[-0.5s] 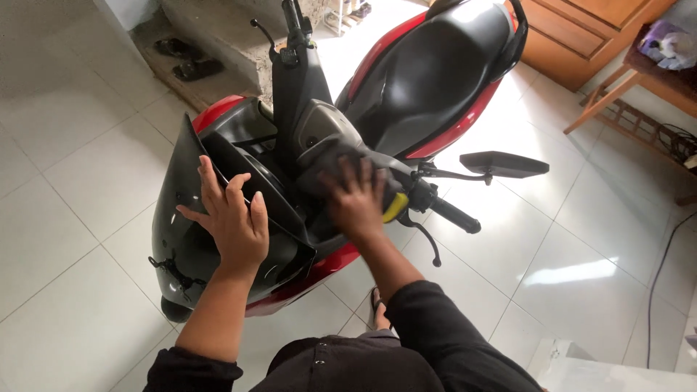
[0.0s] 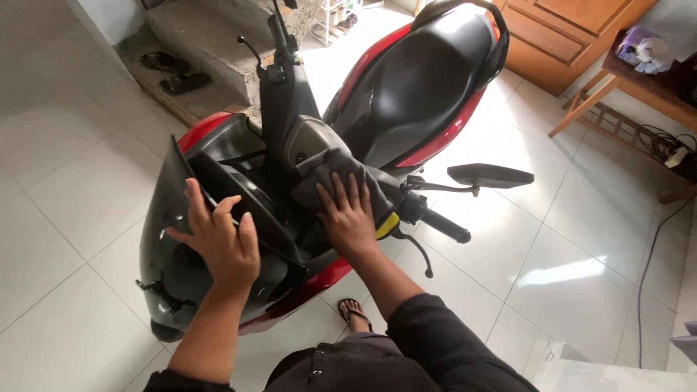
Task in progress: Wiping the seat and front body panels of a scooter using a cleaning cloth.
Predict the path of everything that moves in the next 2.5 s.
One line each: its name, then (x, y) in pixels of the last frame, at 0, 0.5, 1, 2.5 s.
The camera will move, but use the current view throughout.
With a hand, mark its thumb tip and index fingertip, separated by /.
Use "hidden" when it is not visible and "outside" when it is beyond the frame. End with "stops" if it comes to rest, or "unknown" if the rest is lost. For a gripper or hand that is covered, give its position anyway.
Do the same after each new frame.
gray and yellow cleaning cloth: (343, 191) (294, 109) (319, 180) (313, 135)
right hand: (318, 214)/(316, 184) (264, 130)/(274, 91) (303, 208)/(284, 189) (276, 144)/(287, 108)

